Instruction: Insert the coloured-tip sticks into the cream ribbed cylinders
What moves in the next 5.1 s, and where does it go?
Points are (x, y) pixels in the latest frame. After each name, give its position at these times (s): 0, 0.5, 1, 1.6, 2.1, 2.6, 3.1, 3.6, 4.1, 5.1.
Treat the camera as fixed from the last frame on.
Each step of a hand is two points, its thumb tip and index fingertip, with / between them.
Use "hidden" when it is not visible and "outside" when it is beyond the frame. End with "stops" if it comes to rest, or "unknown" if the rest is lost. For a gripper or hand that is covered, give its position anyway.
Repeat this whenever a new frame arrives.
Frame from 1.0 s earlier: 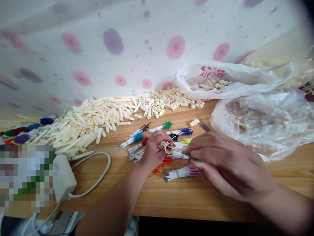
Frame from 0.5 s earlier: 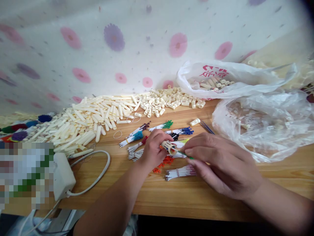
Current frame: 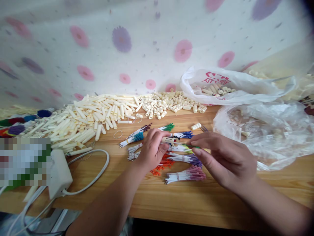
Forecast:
cream slotted cylinder barrel: (171, 141) (171, 144) (172, 144) (174, 145) (171, 140) (158, 143) stops
green-tipped white stick: (187, 145) (183, 145) (180, 145) hidden hidden hidden hidden hidden hidden hidden
dark-tipped white stick: hidden hidden hidden hidden hidden hidden hidden hidden (177, 128) (173, 136)
left hand: (169, 146)/(171, 136) (171, 149)/(172, 139) (172, 149)/(172, 139) (175, 149)/(172, 139) (169, 144)/(167, 137) (169, 142)/(164, 146) stops
right hand: (196, 152)/(193, 149) (191, 150)/(184, 147) (191, 149)/(181, 144) (186, 146)/(183, 148) (188, 141)/(185, 141) (189, 135)/(184, 134) (183, 136)/(183, 139) (183, 137)/(182, 139) (186, 132)/(184, 132) (181, 140)/(178, 141)

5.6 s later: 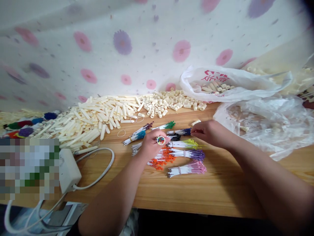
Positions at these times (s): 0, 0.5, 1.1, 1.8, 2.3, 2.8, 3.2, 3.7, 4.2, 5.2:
cream slotted cylinder barrel: (161, 141) (162, 142) (161, 142) (173, 151) (181, 162) (177, 150) (169, 145) (165, 147) (162, 146) (169, 141)
purple-tipped white stick: hidden hidden hidden hidden hidden (187, 149) (180, 145) (178, 146) (177, 152) (221, 150)
left hand: (170, 139)/(166, 142) (171, 140)/(167, 144) (171, 140)/(167, 143) (176, 148)/(179, 149) (179, 154)/(186, 157) (182, 150)/(180, 150) (180, 150)/(177, 154) (181, 149)/(178, 156) (183, 157)/(180, 162) (174, 140)/(175, 137)
right hand: (192, 133)/(192, 136) (193, 128)/(195, 132) (196, 151)/(196, 154) (194, 150)/(196, 154) (207, 143)/(209, 149) (196, 147)/(191, 152) (184, 148)/(180, 146) (183, 148)/(180, 147) (185, 156)/(178, 154) (224, 161)/(216, 156)

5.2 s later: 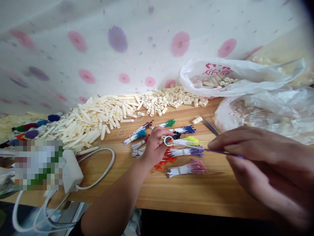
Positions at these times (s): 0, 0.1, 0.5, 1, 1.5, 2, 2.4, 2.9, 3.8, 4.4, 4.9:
cream slotted cylinder barrel: (167, 140) (167, 142) (170, 144) (170, 143) (172, 141) (168, 137) (159, 139) (158, 140) (168, 135) (166, 132) (181, 142)
purple-tipped white stick: (221, 153) (213, 153) (190, 152) (178, 149) hidden hidden hidden hidden hidden hidden hidden
cream end plug: hidden hidden hidden hidden hidden hidden hidden hidden (193, 136) (198, 133) (211, 137)
left hand: (172, 140)/(174, 137) (173, 140)/(174, 137) (172, 140)/(175, 139) (170, 140)/(172, 137) (172, 147)/(174, 134) (166, 142)/(169, 135) (171, 139)/(166, 143) (169, 140)/(163, 146) (181, 139)/(180, 135) (189, 136)/(186, 138) (182, 140)/(186, 140)
right hand: (224, 165)/(215, 159) (217, 164)/(209, 159) (198, 164)/(191, 167) (184, 153)/(178, 149) (183, 144)/(181, 146) (196, 132)/(193, 130) (204, 119)/(197, 117) (213, 113)/(205, 111) (198, 142)/(182, 125) (207, 136)/(202, 134) (228, 144)/(223, 141)

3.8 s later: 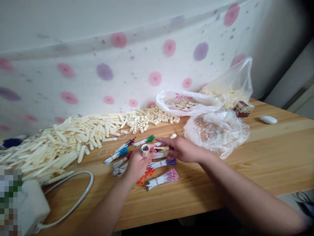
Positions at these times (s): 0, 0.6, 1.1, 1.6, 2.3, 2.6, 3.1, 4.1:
cream slotted cylinder barrel: (146, 149) (143, 146) (157, 155) (158, 156) (157, 153) (157, 154) (157, 153) (161, 149)
cream end plug: (163, 148) (163, 145) (167, 147) (161, 152) (161, 152) (160, 154) (160, 151) (164, 142)
left hand: (155, 151)/(155, 149) (160, 148)/(159, 150) (158, 153)/(161, 153) (157, 155)/(162, 155) (159, 152)/(157, 151) (159, 151)/(157, 154) (157, 150)/(155, 154) (166, 154)/(167, 155)
right hand: (167, 152)/(155, 140) (169, 147)/(165, 146) (176, 150)/(171, 148) (169, 157)/(165, 155) (169, 155)/(165, 154) (169, 158)/(165, 157) (167, 156)/(164, 156) (164, 148)/(164, 142)

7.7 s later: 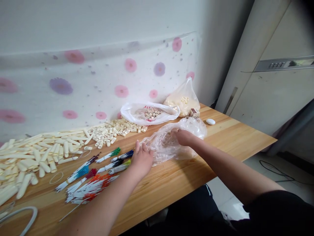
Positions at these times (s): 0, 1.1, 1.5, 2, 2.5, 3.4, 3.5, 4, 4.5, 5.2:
thin white stick with pale tip: hidden (162, 142) (162, 167) (159, 171) (162, 168) (152, 168) (150, 170) (147, 175) (136, 184) (116, 185)
left hand: (150, 157)/(152, 154) (138, 161)/(140, 160) (145, 158)/(147, 159) (145, 161)/(147, 161) (145, 165)/(148, 166) (138, 174)/(137, 172) (137, 175)/(136, 173) (134, 182)/(132, 180) (134, 185)/(131, 184) (117, 177)/(119, 177)
right hand: (176, 138)/(174, 136) (157, 150)/(160, 151) (160, 166)/(163, 167) (160, 168)/(163, 168) (160, 167)/(162, 167) (153, 167)/(155, 167) (152, 169)/(154, 168) (148, 173)/(150, 173) (134, 185)/(136, 179) (130, 179)/(128, 182)

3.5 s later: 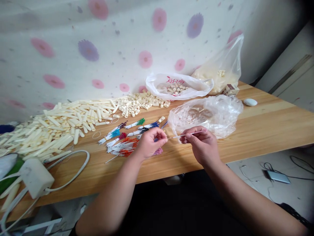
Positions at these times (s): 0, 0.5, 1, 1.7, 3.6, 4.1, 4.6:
thin white stick with pale tip: (187, 134) (185, 137) (170, 145) (147, 144) (154, 144) stops
left hand: (167, 140)/(165, 138) (165, 144)/(162, 143) (165, 147)/(162, 146) (146, 139)/(148, 140) (193, 145)/(199, 140) (203, 139)/(203, 143) (200, 150)/(203, 141)
right hand: (186, 135)/(188, 135) (183, 137)/(185, 138) (167, 146)/(168, 142) (158, 142)/(157, 145) (213, 125)/(208, 125) (215, 136)/(209, 130) unknown

